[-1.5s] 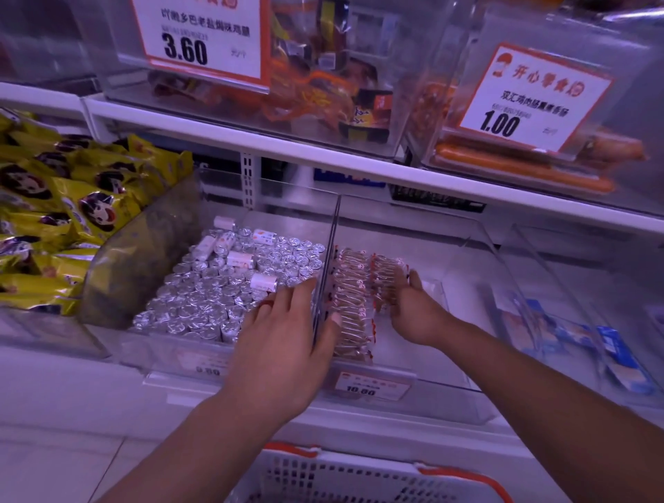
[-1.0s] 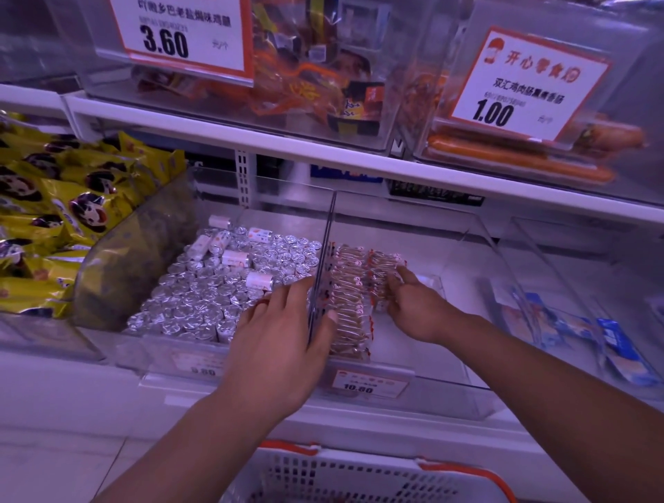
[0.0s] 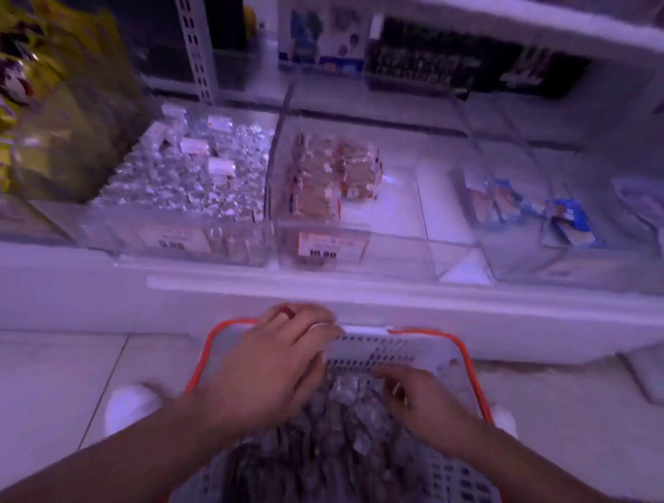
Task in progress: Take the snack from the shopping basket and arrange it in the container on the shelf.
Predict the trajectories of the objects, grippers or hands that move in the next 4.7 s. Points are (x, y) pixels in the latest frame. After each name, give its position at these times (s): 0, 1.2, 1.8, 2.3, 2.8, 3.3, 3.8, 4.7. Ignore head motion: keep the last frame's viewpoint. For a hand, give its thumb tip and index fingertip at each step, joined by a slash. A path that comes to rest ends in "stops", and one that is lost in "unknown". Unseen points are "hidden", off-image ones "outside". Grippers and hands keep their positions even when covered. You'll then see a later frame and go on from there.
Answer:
bunch of clear-wrapped brown snacks: hidden (353, 415) (371, 342) (381, 335) (371, 321) (339, 307) (339, 307) (383, 316)
left hand: (324, 353)/(339, 333) (328, 446)/(346, 420) (343, 336)/(360, 340) (347, 320)/(337, 324) (348, 286)/(355, 295) (339, 304)/(335, 284) (346, 308)/(333, 282) (375, 307)/(383, 281)
right hand: (388, 391)/(373, 383) (371, 429)/(369, 415) (390, 340)/(391, 318) (399, 311)/(400, 292) (373, 317)/(379, 299) (354, 332)/(348, 293) (399, 321)/(409, 262) (390, 329)/(351, 302)

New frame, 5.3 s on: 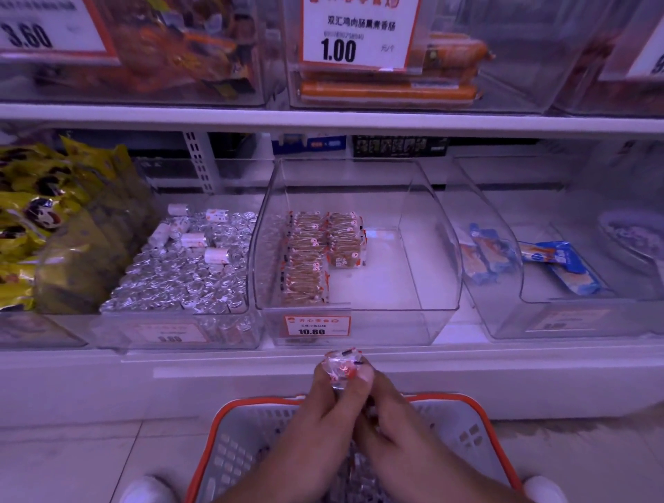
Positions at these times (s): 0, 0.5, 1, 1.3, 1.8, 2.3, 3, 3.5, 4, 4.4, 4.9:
bunch of clear-wrapped brown snacks: (343, 369) (352, 245) (345, 261) (344, 262) (344, 261) (344, 259) (345, 257) (342, 257) (346, 269) stops
left hand: (367, 370)/(364, 343) (233, 265)/(231, 235) (252, 272)/(240, 243) (257, 279)/(246, 249) (261, 282)/(247, 250) (263, 283)/(250, 251) (262, 283)/(251, 253) (264, 287)/(250, 253) (271, 359)/(288, 323) (283, 498)/(282, 473) (327, 484)/(326, 455)
right hand: (341, 401)/(332, 347) (355, 259)/(355, 235) (349, 292)/(348, 242) (347, 288)/(344, 242) (351, 286)/(341, 246) (350, 279)/(349, 251) (343, 284)/(347, 232) (349, 281)/(345, 226) (385, 293)/(369, 277) (387, 489)/(398, 484) (354, 493)/(359, 462)

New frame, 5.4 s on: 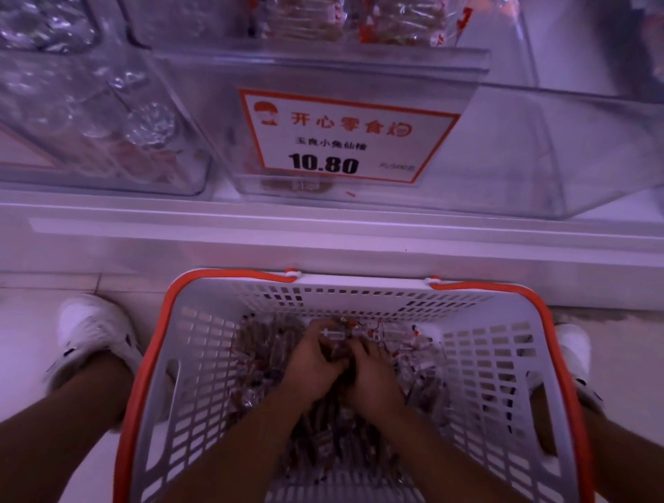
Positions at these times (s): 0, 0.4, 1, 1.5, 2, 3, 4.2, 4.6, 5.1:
bunch of clear-wrapped brown snacks: (340, 342) (352, 357) (394, 380) (400, 349) (468, 285) (483, 324) hidden (404, 46) (403, 42)
left hand: (347, 362)/(339, 330) (333, 381)/(335, 359) (402, 363)/(397, 369) (359, 281)/(385, 265) (340, 173)/(360, 133) (408, 220)/(483, 224) unknown
right hand: (336, 378)/(342, 345) (368, 369)/(370, 356) (389, 339)/(389, 312) (431, 306)/(417, 301) (490, 282)/(508, 182) (467, 331)/(389, 230) unknown

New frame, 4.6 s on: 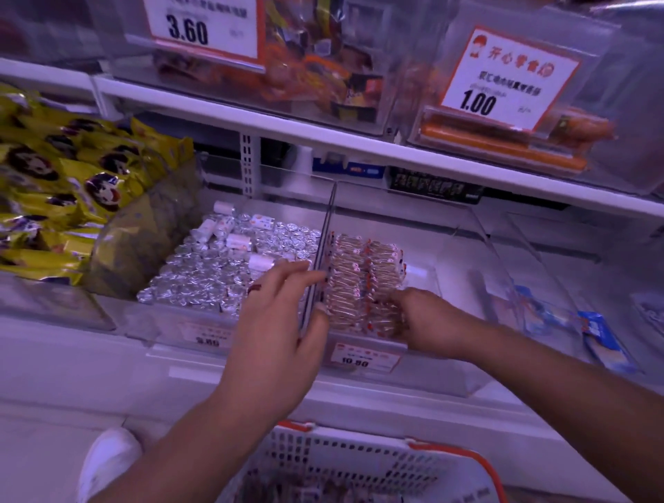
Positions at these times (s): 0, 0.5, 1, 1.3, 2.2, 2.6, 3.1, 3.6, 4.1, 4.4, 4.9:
left hand: (319, 306)/(329, 272) (315, 310)/(321, 271) (324, 313)/(327, 274) (324, 311)/(329, 273) (325, 316)/(331, 274) (327, 316)/(331, 274) (325, 318)/(330, 274) (328, 316)/(332, 273) (326, 320)/(330, 276) (352, 359)/(374, 342) outside
right hand: (392, 333)/(382, 311) (393, 329)/(386, 269) (382, 333)/(379, 289) (369, 331)/(369, 304) (380, 332)/(375, 299) (395, 335)/(376, 292) (392, 332)/(393, 326) (382, 328)/(378, 287) (397, 334)/(387, 290) (434, 348)/(417, 346) outside

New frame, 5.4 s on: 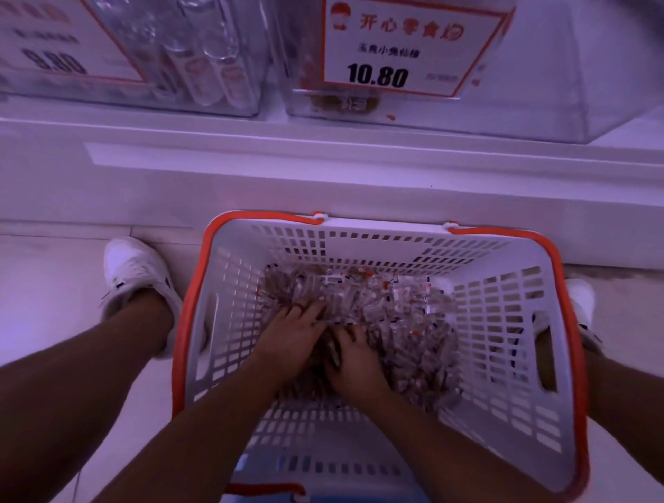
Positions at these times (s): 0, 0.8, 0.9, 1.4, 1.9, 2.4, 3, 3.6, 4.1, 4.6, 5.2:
bunch of clear-wrapped brown snacks: (329, 342) (414, 244) (436, 244) (428, 213) (430, 204) (410, 208) (422, 215) (409, 222) (428, 193) (468, 210) hidden
left hand: (315, 358)/(322, 330) (379, 232)/(384, 242) (416, 209)/(449, 230) (393, 179)/(386, 164) (461, 188)/(424, 152) (415, 186)/(383, 126) (406, 150)/(392, 125) (429, 175)/(405, 120) (507, 163)/(451, 87) (643, 141)/(520, 97) unknown
right hand: (324, 361)/(327, 329) (444, 274)/(429, 244) (463, 274)/(457, 227) (483, 212)/(467, 177) (459, 201)/(466, 145) (440, 199)/(442, 164) (517, 158)/(469, 163) (450, 231)/(425, 246) (493, 195)/(476, 128) (560, 192)/(422, 158) unknown

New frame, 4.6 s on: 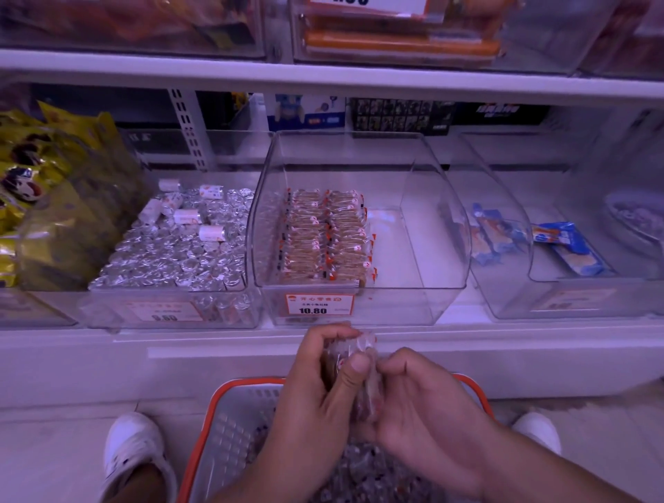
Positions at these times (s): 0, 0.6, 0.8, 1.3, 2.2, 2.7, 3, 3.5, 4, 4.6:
bunch of clear-wrapped brown snacks: (355, 375) (376, 239) (358, 268) (356, 280) (358, 290) (355, 288) (359, 298) stops
left hand: (370, 357)/(356, 332) (246, 250)/(268, 235) (249, 252)/(264, 237) (253, 260)/(264, 246) (262, 266)/(272, 249) (263, 270)/(272, 250) (263, 272)/(272, 251) (275, 318)/(292, 302) (281, 493)/(269, 473) outside/(272, 492)
right hand: (368, 370)/(321, 359) (367, 245)/(367, 248) (350, 276)/(358, 274) (353, 295)/(336, 262) (356, 259)/(354, 264) (347, 257)/(356, 259) (351, 245)/(359, 251) (399, 278)/(376, 271) (322, 482)/(340, 460) outside/(336, 479)

